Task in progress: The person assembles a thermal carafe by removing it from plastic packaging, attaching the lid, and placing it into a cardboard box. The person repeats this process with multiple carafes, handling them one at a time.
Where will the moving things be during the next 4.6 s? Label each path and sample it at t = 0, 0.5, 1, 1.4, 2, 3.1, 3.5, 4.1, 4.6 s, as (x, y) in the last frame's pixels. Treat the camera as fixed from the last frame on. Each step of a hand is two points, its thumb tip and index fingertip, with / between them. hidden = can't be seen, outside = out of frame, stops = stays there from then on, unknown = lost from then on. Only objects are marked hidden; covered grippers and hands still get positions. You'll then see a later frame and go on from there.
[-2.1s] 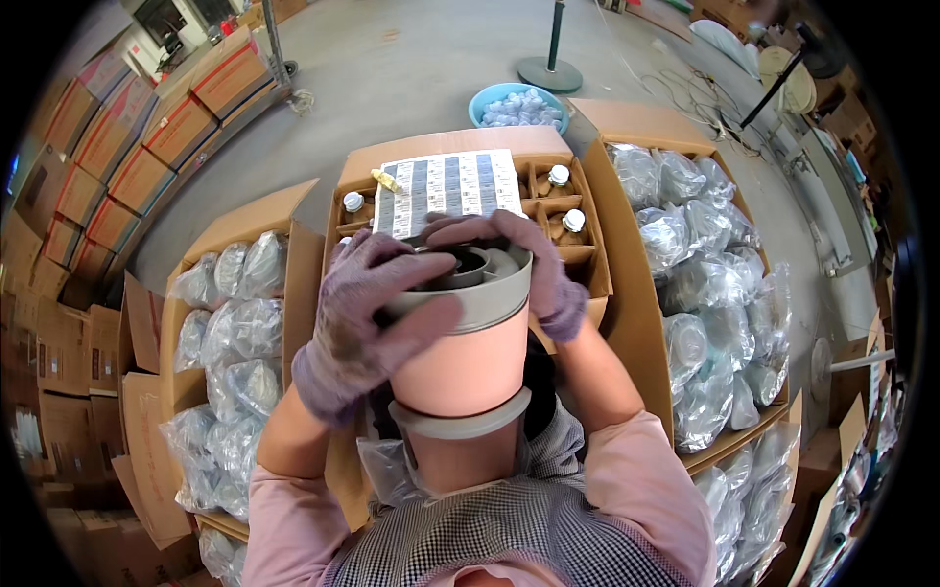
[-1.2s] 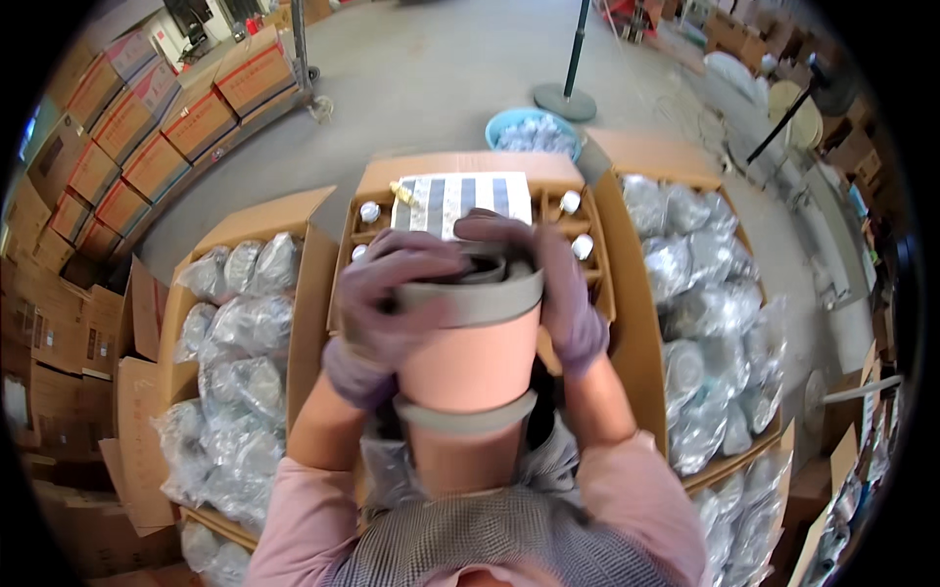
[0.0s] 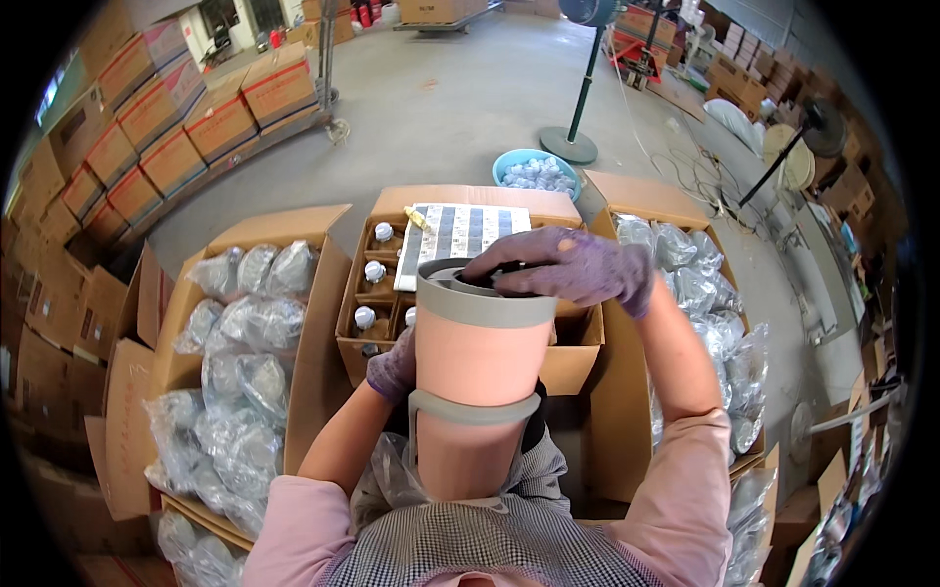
pink thermal carafe: (477, 386) (503, 425) (496, 385) (480, 367) (454, 361) (480, 389) (481, 402) (569, 347) (652, 312)
grey lid of pink carafe: (485, 286) (530, 376) (516, 294) (471, 266) (470, 253) (500, 290) (509, 316) hidden hidden
clear plastic bag of pink carafe: (395, 470) (395, 470) (395, 470) (395, 470) (441, 489) (455, 465) (477, 424) (645, 335) (648, 275)
left hand: (465, 311)/(486, 295) (482, 380)/(473, 336) (394, 455)/(399, 381) (409, 414)/(382, 349) (419, 338)/(414, 320) (393, 473)/(395, 445) (336, 237)/(350, 187) (517, 331)/(508, 304) (672, 337)/(680, 321)
right hand: (518, 285)/(479, 273) (546, 393)/(524, 343) (531, 285)/(500, 278) (534, 280)/(509, 248) (520, 473)/(516, 455) (542, 394)/(547, 381) (577, 335)/(595, 334) (736, 348)/(740, 355) (617, 343)/(614, 340)

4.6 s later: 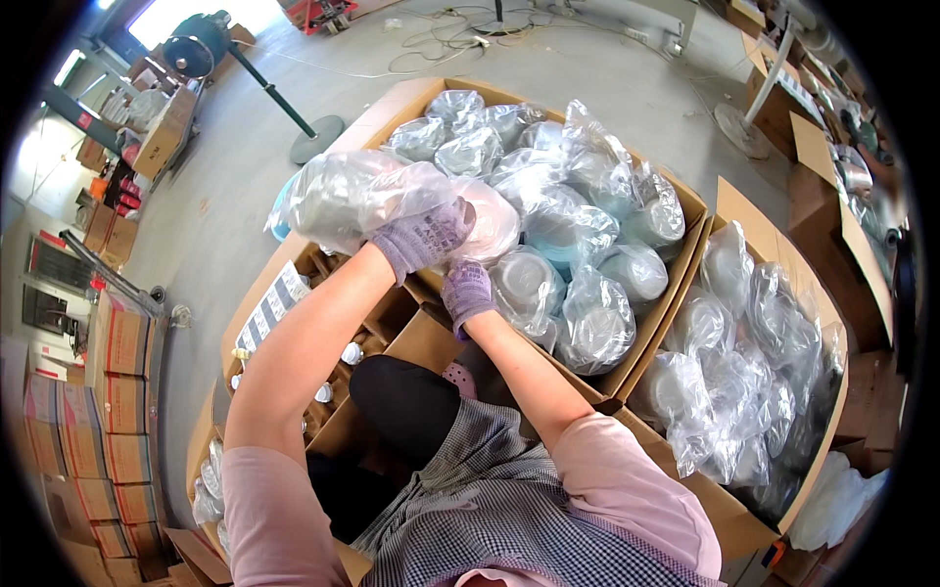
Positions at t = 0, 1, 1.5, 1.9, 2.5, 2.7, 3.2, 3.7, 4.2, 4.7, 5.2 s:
pink thermal carafe: (448, 217) (456, 247) (477, 247) (462, 243) (462, 243) (462, 243) (462, 243) (462, 243) (462, 243) hidden hidden
clear plastic bag of pink carafe: (397, 205) (459, 249) (478, 247) (463, 245) (463, 245) (463, 245) (463, 245) (463, 245) (463, 245) hidden hidden
beige thermal carafe: (526, 179) (526, 179) (526, 179) (526, 179) (526, 179) (526, 179) (509, 191) (507, 183) (190, 234) (309, 477) (246, 509)
clear plastic bag of beige carafe: (526, 179) (526, 179) (526, 179) (526, 179) (526, 179) (526, 179) (510, 194) (510, 180) (186, 247) (343, 501) (321, 526)
black oval brand sticker: hidden hidden hidden hidden hidden hidden hidden hidden hidden (294, 424) (280, 443)
left hand: (461, 236)/(453, 214) (503, 298)/(504, 290) (513, 289)/(517, 279) (425, 369)/(425, 346) (398, 409)/(393, 392) (405, 410)/(401, 392) (414, 413)/(412, 396) (388, 413)/(384, 399) (385, 293)/(409, 273) (317, 490)/(293, 454) (330, 534)/(318, 516)
right hand: (446, 276)/(445, 273) (530, 183)/(525, 174) (525, 173)/(528, 173) (488, 211)/(488, 205) (497, 172)/(500, 164) (549, 187)/(554, 186) (536, 197)/(535, 188) (550, 193)/(546, 175) (446, 202)/(453, 123) (339, 355)/(332, 360) (266, 420)/(255, 386)

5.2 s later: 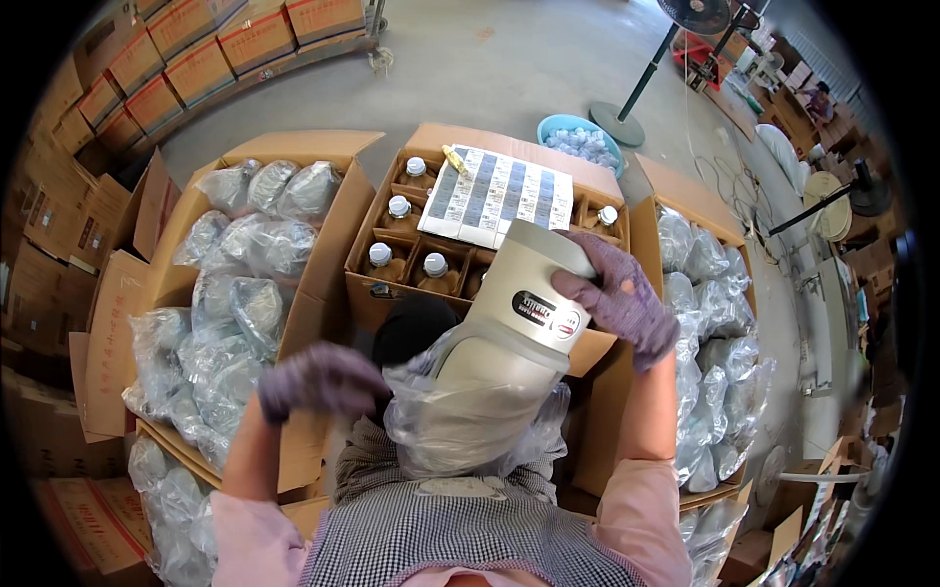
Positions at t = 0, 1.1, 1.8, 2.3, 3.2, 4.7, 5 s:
beige thermal carafe: (507, 345) (525, 341) (519, 342) (487, 340) (522, 364) (516, 374) (515, 373)
clear plastic bag of beige carafe: (463, 411) (494, 414) (487, 447) (449, 398) (477, 459) (488, 465) (485, 462)
grey lid of beige carafe: (554, 247) (541, 233) (553, 239) (574, 240) (577, 239) (549, 246) (544, 248)
small yellow utility knife: (455, 160) (470, 284) hidden hidden (427, 377) hidden hidden
black oval brand sticker: (545, 314) (540, 312) (426, 298) (385, 293) stops
small blue sticker: hidden hidden hidden hidden (497, 286) (538, 329) (538, 340)
left hand: (379, 390)/(396, 365) (478, 285)/(485, 264) (515, 402)/(512, 385) (373, 295)/(359, 299) (464, 388)/(451, 358) (527, 342)/(505, 341) (517, 346)/(491, 359)
right hand: (556, 281)/(559, 240) (569, 247)/(561, 235) (579, 254)/(575, 237) (591, 251)/(585, 235) (683, 229)/(645, 210) (616, 240)/(575, 252) (612, 247)/(572, 256)

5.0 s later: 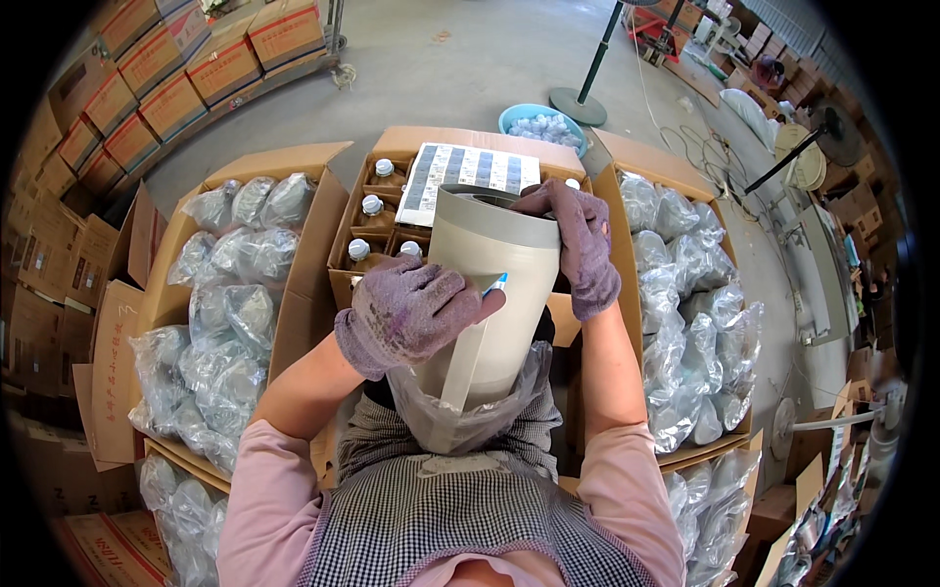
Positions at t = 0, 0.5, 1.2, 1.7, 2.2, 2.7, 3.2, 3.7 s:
beige thermal carafe: (479, 313) (476, 312) (497, 308) (509, 310) (507, 306) (544, 320) stops
clear plastic bag of beige carafe: (467, 406) (462, 409) (452, 394) (457, 394) (463, 391) (456, 390) stops
grey lid of beige carafe: (499, 213) (492, 212) (540, 211) (556, 219) (552, 213) (587, 226) stops
small blue sticker: (496, 282) (475, 296) (351, 279) hidden hidden hidden hidden hidden
left hand: (479, 292)/(454, 303) (475, 299)/(448, 293) (345, 281)/(341, 295) (367, 279)/(343, 298) (359, 230)/(360, 252) (439, 220)/(432, 195) (449, 216)/(448, 205) (447, 214)/(447, 211)
right hand: (549, 191)/(519, 209) (540, 194)/(511, 208) (570, 197)/(550, 205) (581, 194)/(558, 204) (595, 174)/(559, 175) (457, 227)/(467, 197) (463, 227)/(466, 209) (462, 226)/(466, 211)

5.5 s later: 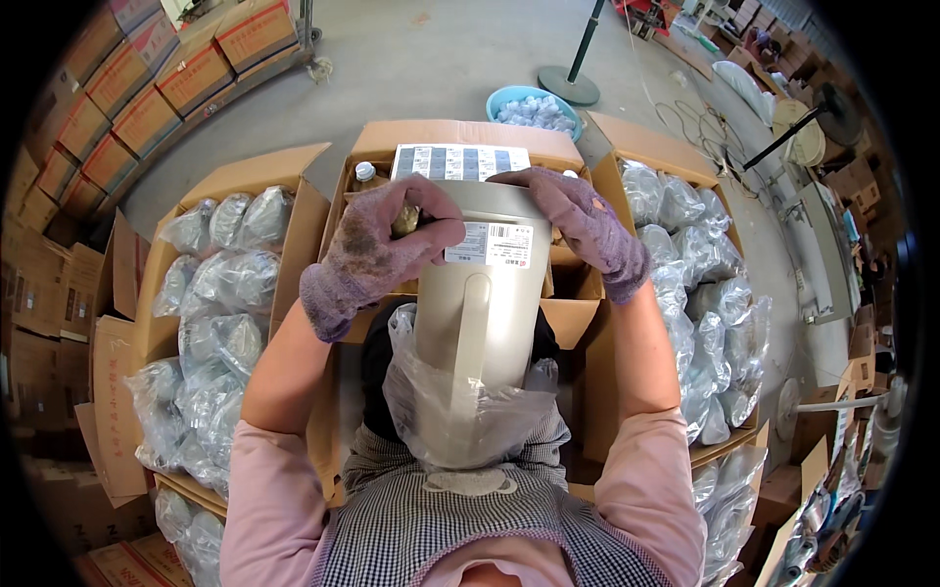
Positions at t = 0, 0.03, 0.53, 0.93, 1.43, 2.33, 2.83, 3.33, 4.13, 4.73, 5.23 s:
beige thermal carafe: (477, 316) (477, 316) (477, 319) (475, 323) (479, 319) (478, 324) (497, 322) (496, 323) (477, 349) (516, 339) (508, 330)
clear plastic bag of beige carafe: (467, 414) (467, 414) (467, 414) (467, 414) (473, 409) (472, 416) (474, 414) (491, 442) (474, 461) (457, 421) (443, 414)
grey lid of beige carafe: (492, 200) (493, 200) (494, 205) (494, 209) (501, 215) (490, 212) (533, 228) (500, 206) (488, 228) (561, 280) (553, 283)
sheet of barcode labels: (461, 167) (461, 167) (461, 167) (461, 167) (461, 167) (461, 167) (461, 167) (461, 167) (461, 167) (463, 194) (419, 194)
small yellow utility knife: (407, 220) (409, 222) (415, 229) (420, 235) (436, 237) (405, 234) (432, 219) (436, 201) (436, 201) (436, 201) (403, 201)
white and grey barcode label: (489, 244) (490, 246) (490, 254) (484, 253) (493, 255) (477, 262) (513, 271) (494, 259) hidden hidden hidden
left hand: (455, 234)/(444, 224) (457, 238)/(447, 228) (462, 242)/(453, 231) (461, 246)/(453, 230) (467, 251)/(454, 232) (439, 228)/(414, 206) (420, 169)/(416, 187) (485, 366)/(441, 282) (407, 205)/(437, 188) (414, 201)/(382, 203) (357, 200)/(340, 200)
right hand: (525, 197)/(502, 181) (526, 199)/(502, 182) (517, 252)/(501, 193) (516, 262)/(504, 194) (518, 262)/(504, 197) (506, 266)/(502, 203) (527, 243)/(532, 209) (529, 224)/(518, 193) (576, 192)/(525, 212) (632, 213)/(598, 246) (618, 212)/(599, 237)

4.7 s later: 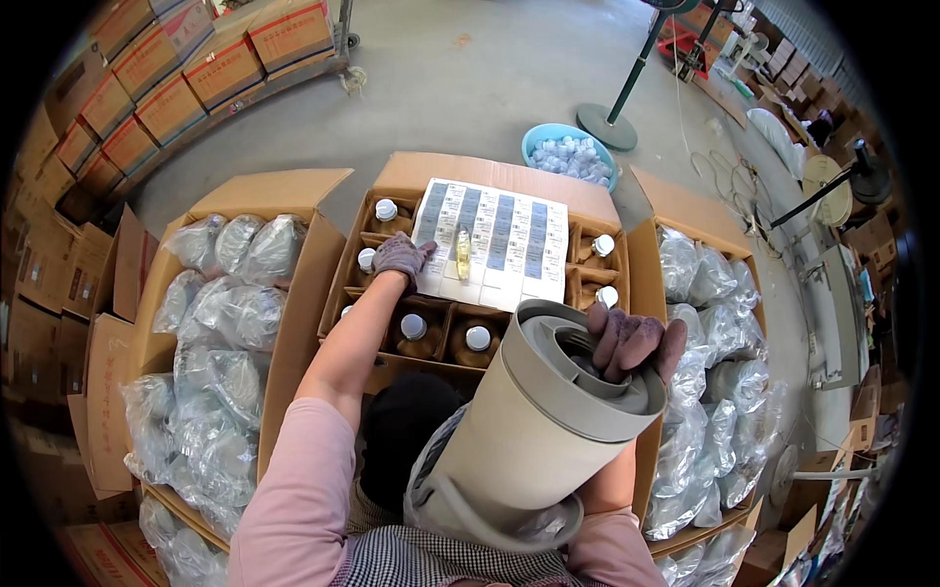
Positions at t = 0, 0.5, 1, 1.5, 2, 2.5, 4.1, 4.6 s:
beige thermal carafe: (529, 437) (522, 433) (495, 428) (522, 442) (494, 443) stops
clear plastic bag of beige carafe: (455, 506) (442, 502) (538, 519) stops
grey lid of beige carafe: (583, 364) (574, 363) (529, 327) (565, 348) (526, 255) (532, 214) (508, 235) (468, 229)
sheet of barcode labels: (489, 244) (442, 238) stops
small yellow utility knife: (463, 254) (425, 245) (411, 250) (411, 250) (411, 250) (411, 250) (411, 250) hidden
left hand: (436, 245)/(402, 241) (376, 235)/(357, 232) (423, 244)/(480, 259) (475, 449)/(534, 269) (486, 280)/(501, 208) (521, 279)/(535, 236) (494, 262)/(499, 222) (444, 251)/(429, 204)
right hand: (678, 330)/(635, 362) (666, 333)/(639, 356) (616, 290)/(562, 296) (625, 297)/(603, 237) (589, 212)/(560, 198) (523, 239)/(549, 185) (507, 234)/(489, 220) (527, 312)/(544, 302)

